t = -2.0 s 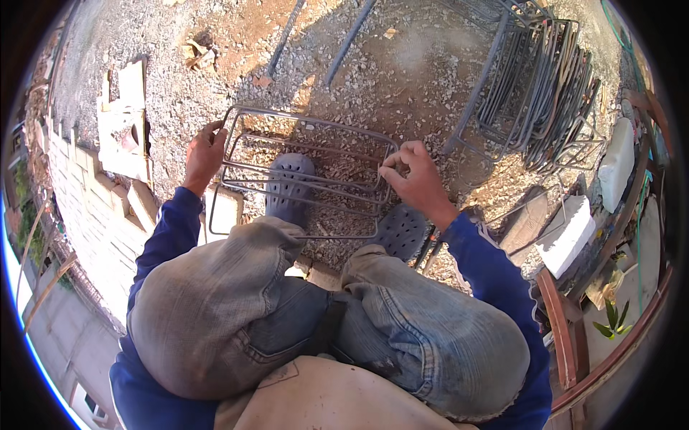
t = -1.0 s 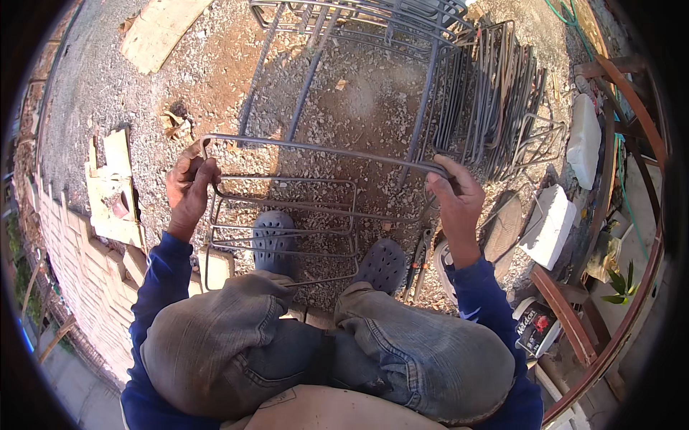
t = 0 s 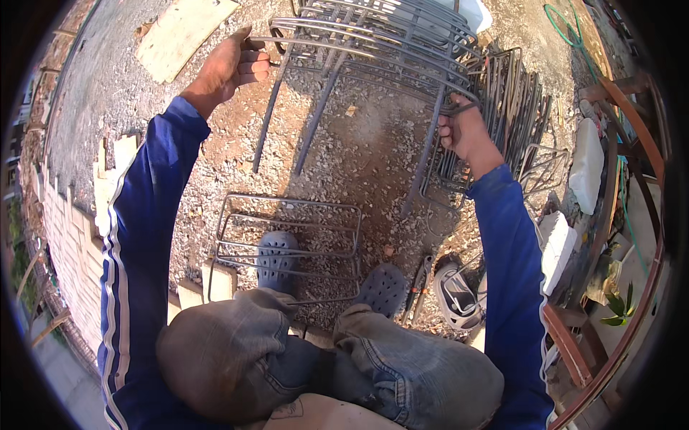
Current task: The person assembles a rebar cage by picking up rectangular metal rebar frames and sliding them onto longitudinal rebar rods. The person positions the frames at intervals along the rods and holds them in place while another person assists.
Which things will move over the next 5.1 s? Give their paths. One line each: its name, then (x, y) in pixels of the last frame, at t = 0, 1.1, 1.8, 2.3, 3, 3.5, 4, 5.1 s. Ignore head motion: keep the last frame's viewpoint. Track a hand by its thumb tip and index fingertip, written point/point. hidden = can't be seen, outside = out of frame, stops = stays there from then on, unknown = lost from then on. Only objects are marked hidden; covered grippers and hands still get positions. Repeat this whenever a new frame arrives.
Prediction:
rectangular rebar frame: (289, 226) (289, 226) (291, 227) (277, 236) (269, 238) (353, 112) hidden hidden
rectangular rebar frame: (286, 246) (286, 246) (286, 246) (286, 246) (286, 246) (286, 246) (286, 246) (311, 261)
left hand: (248, 38)/(259, 48) (261, 42)/(260, 36) (235, 213)/(226, 196) (318, 272)/(311, 260) (172, 175)/(198, 174) (233, 63)/(261, 76) (215, 179)/(209, 169) (233, 229)/(237, 217)
right hand: (454, 98)/(442, 105) (505, 72)/(487, 72) (356, 233)/(363, 212) (353, 246)/(351, 215) (340, 294)/(348, 289) (429, 131)/(434, 131) (444, 208)/(443, 191) (399, 257)/(398, 243)

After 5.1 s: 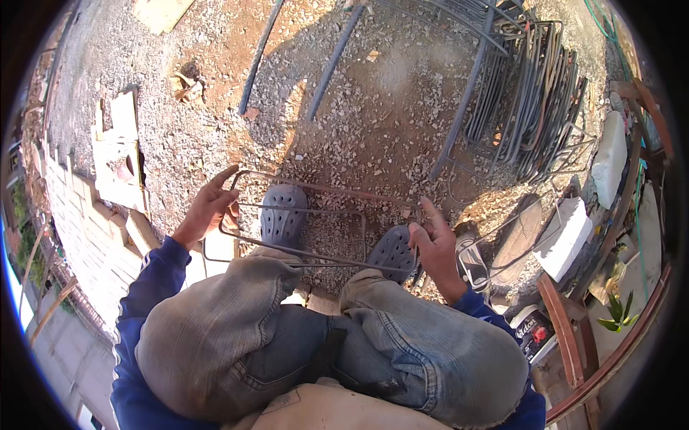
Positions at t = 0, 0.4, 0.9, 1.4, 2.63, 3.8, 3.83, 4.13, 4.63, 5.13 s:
rectangular rebar frame: (321, 220) (345, 91) (390, 12) (390, 12) (390, 12) hidden hidden hidden hidden hidden
rectangular rebar frame: (284, 236) (284, 236) (284, 236) (281, 230) (214, 213) (399, 38) (401, 40) (399, 34) outside outside
row of rectangular rebar frames: (458, 16) (458, 16) (458, 16) (458, 16) (458, 16) (458, 16) (458, 16) (458, 16) outside outside
left hand: (235, 184)/(240, 169) (214, 51)/(241, 78) (227, 43)/(227, 43) (207, 185)/(219, 202) (149, 278)/(248, 284) (251, 17)/(247, 14) (247, 20)/(237, 16) (267, 20)/(257, 5) outside outside
right hand: (417, 222)/(417, 206) (474, 117)/(460, 121) (513, 96)/(492, 93) (366, 238)/(373, 215) (327, 314)/(312, 260) (474, 79)/(491, 65) (472, 81)/(490, 68) (472, 77)/(471, 64) (498, 46)/(497, 33) (512, 65)/(522, 70)

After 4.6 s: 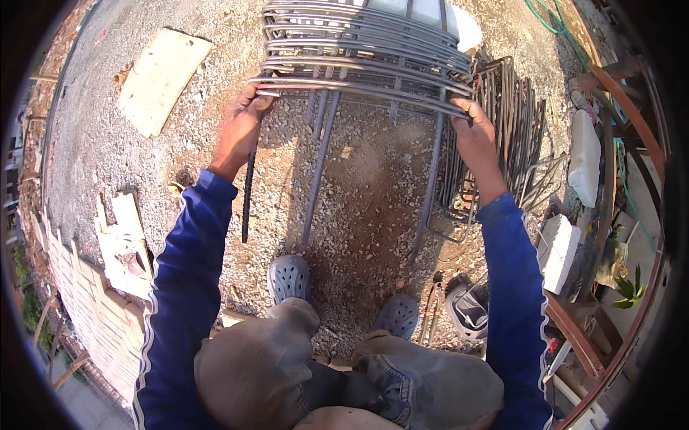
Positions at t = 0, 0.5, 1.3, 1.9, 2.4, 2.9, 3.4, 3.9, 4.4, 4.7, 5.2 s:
rectangular rebar frame: (361, 102) (365, 102) (364, 50) hidden hidden hidden hidden hidden hidden hidden hidden
row of rectangular rebar frames: (364, 56) (362, 55) (369, 36) (368, 46) stops
bundle of rectangular rebar frames: hidden hidden hidden (530, 179) (527, 177) (558, 269) (574, 293) (277, 281) (303, 277) stops
rectangular rebar frame: hidden hidden hidden hidden hidden hidden hidden hidden (328, 260) (319, 272) (340, 267)
rectangular rebar frame: hidden hidden hidden hidden hidden hidden hidden hidden (331, 263) (323, 273) (342, 275)
left hand: (267, 92)/(273, 76) (285, 86)/(249, 79) (272, 12)/(257, 4) (200, 147)/(218, 151) (214, 145)/(238, 143) (197, 123)/(227, 120) (161, 121)/(199, 105) (161, 178)/(193, 160) (240, 212)/(253, 213) (208, 237)/(221, 253) (207, 230)/(219, 248)
right hand: (455, 115)/(452, 101) (470, 131)/(481, 125) (445, 45)/(478, 53) (559, 197)/(565, 196) (531, 169)/(525, 172) (551, 299)/(551, 296) (513, 395)/(543, 344) (353, 338)/(339, 313) (367, 310)/(346, 291) (357, 319)/(350, 305) (407, 324)/(411, 311)

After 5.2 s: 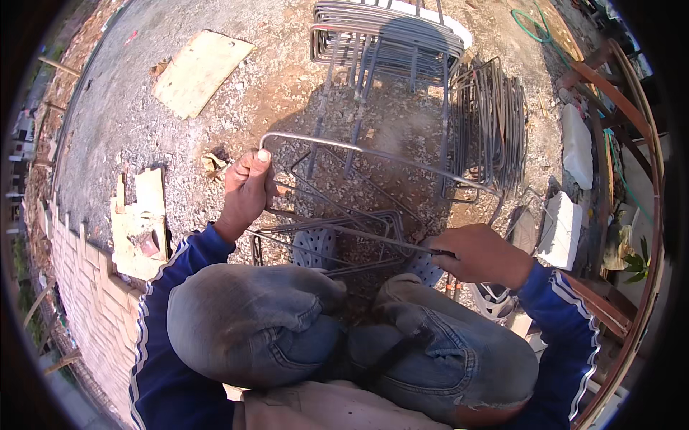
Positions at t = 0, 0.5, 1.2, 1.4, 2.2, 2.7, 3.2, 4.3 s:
rectangular rebar frame: (377, 196) (363, 203) (391, 56) (394, 70) (392, 78) hidden hidden hidden
rectangular rebar frame: (380, 199) (368, 206) (369, 228) (371, 227) (373, 155) (405, 213) (442, 199) hidden
rectangular rebar frame: (350, 193) (350, 193) (350, 193) (350, 193) (350, 193) (350, 193) (350, 193) (364, 200)
left hand: (263, 152)/(267, 178) (267, 164)/(272, 161) (310, 52)/(322, 36) (314, 57)/(324, 45) (286, 83)/(304, 119) (513, 126)/(480, 158) (375, 239)/(352, 241) (294, 238)/(292, 223)
right hand: (439, 261)/(440, 252) (463, 243)/(472, 236) (440, 253)/(447, 251) (442, 248)/(448, 246) (480, 196)/(464, 225) (470, 170)/(464, 90) (561, 160)/(540, 170) (423, 243)/(424, 234)

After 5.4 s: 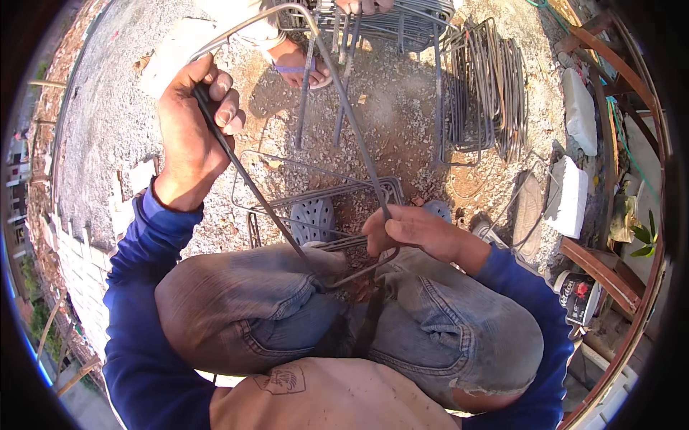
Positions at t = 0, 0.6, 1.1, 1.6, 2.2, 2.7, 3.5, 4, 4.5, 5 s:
rectangular rebar frame: (299, 150) (362, 175) (397, 73) (397, 73) (397, 73) (397, 73) (397, 73) (397, 73) hidden hidden
rectangular rebar frame: (307, 193) (307, 193) (307, 193) (307, 193) (318, 190) (305, 182) (346, 215) (366, 121) (387, 11) (384, 28)
left hand: (202, 58)/(206, 81) (265, 139)/(278, 159) (271, 70)/(292, 85) (296, 218)/(297, 198) (309, 176)/(308, 152) (274, 178)/(255, 170) (276, 198)/(279, 190) (180, 68)/(206, 102) outside outside
right hand: (382, 231)/(367, 237) (447, 179)/(441, 176) (506, 107)/(493, 112) (396, 235)/(395, 224) (400, 203)/(406, 202) (402, 215)/(409, 208) (455, 221)/(443, 253) (544, 143)/(534, 167) (517, 54)/(513, 57) (494, 26)/(480, 24)

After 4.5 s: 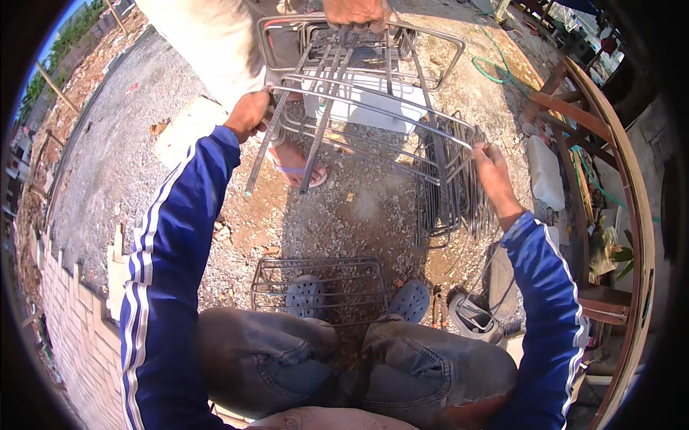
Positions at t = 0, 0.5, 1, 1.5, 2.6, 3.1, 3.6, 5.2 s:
rectangular rebar frame: (371, 124) (369, 136) (357, 147) hidden hidden hidden hidden hidden
rectangular rebar frame: hidden hidden (320, 279) (323, 282) (315, 261) (341, 275) (352, 194) (371, 169)
left hand: (265, 82)/(275, 105) (274, 88)/(291, 104) (276, 225)/(264, 205) (292, 301)/(284, 290) (205, 219)/(225, 225) (271, 242)/(279, 248) (271, 188)/(282, 196) (250, 270)/(257, 274)
right hand: (472, 146)/(470, 149) (456, 124)/(444, 125) (481, 202)/(476, 198) (382, 303)/(385, 292) (462, 244)/(458, 237) (422, 260)/(415, 260) (436, 203)/(432, 203) (381, 285)/(381, 286)

